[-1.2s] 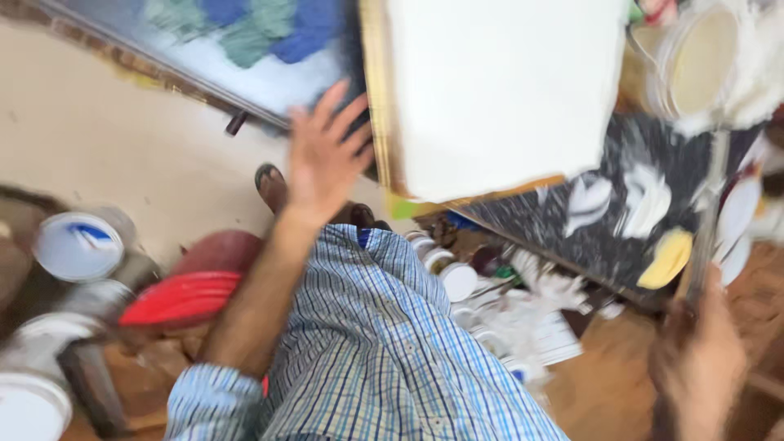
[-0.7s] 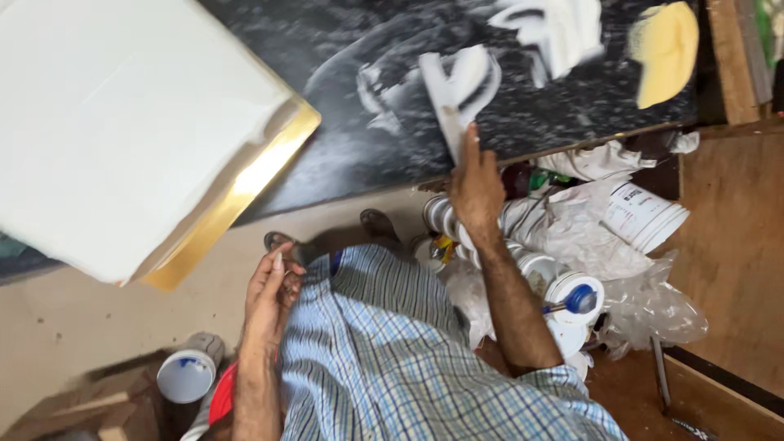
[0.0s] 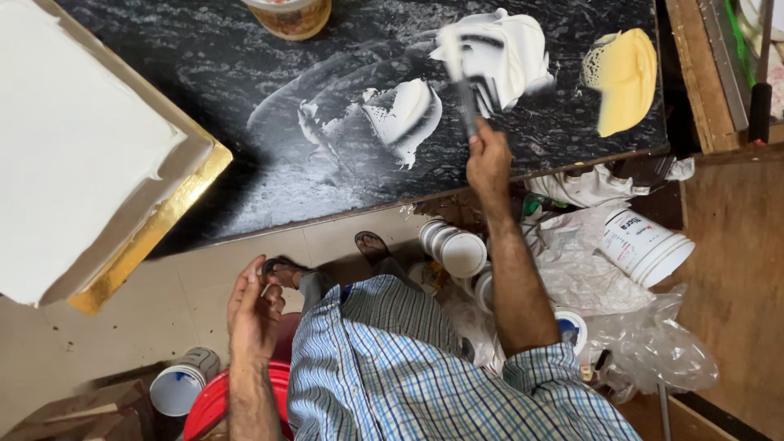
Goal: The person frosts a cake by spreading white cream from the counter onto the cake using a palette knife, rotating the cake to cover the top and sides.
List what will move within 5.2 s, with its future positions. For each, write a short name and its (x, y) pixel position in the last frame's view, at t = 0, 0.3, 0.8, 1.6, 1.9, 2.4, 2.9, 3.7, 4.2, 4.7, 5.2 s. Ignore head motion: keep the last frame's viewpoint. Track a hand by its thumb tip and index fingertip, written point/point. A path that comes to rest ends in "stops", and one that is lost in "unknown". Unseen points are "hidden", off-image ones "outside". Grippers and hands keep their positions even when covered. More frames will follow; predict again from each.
white frosted cake on gold board: (74, 153) (74, 153) (74, 153) (95, 172) (127, 163) (138, 154) (155, 162) (156, 184) (139, 160) (112, 154) (96, 128)
palette knife with blue handle: (466, 98) (384, 170) (432, 176) (149, 188) (136, 154) (163, 222) (179, 200) (390, 255) (507, 162) (474, 170) (404, 134)
left hand: (250, 276)/(259, 260) (217, 283)/(221, 265) (138, 305)/(154, 288) (119, 251)/(175, 197) (144, 233)/(193, 191) (153, 214)/(187, 182) (141, 210)/(191, 165) (92, 242)/(120, 197) (86, 229)/(80, 219) (44, 240)/(57, 231) (43, 273)/(69, 253)
right hand: (475, 138)/(478, 116) (412, 194)/(420, 178) (458, 195)/(445, 177) (140, 227)/(115, 186) (121, 198)/(110, 175) (117, 248)/(128, 237) (149, 211)/(154, 207) (444, 261)/(397, 247) (513, 231)/(521, 183) (479, 243)/(481, 220) (409, 188)/(421, 171)

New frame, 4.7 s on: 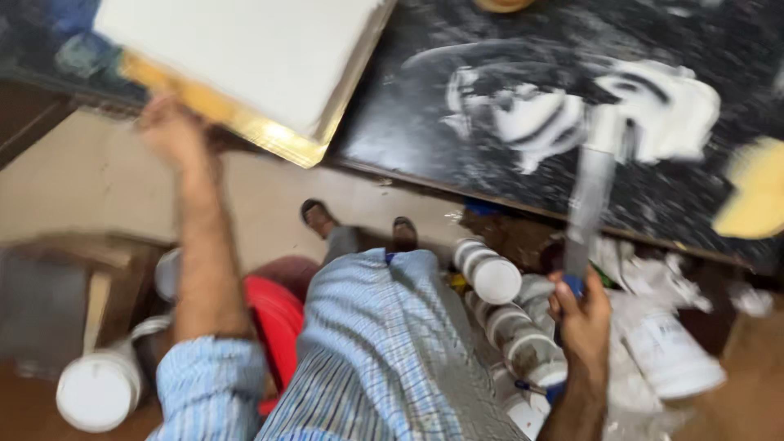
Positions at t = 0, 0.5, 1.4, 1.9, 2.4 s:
white frosted cake on gold board: (251, 49) (267, 27) (259, 6) outside outside
palette knife with blue handle: (588, 208) (520, 143) (497, 136) (476, 160) (557, 154)
left hand: (159, 104)/(171, 100) (152, 133)/(176, 125) (79, 56)/(155, 46) (115, 80)/(182, 62) (127, 100)/(168, 65)
right hand: (559, 283)/(570, 261) (499, 198)/(519, 185) (479, 191)/(500, 173) (485, 230)/(490, 202) (552, 206)/(554, 194)

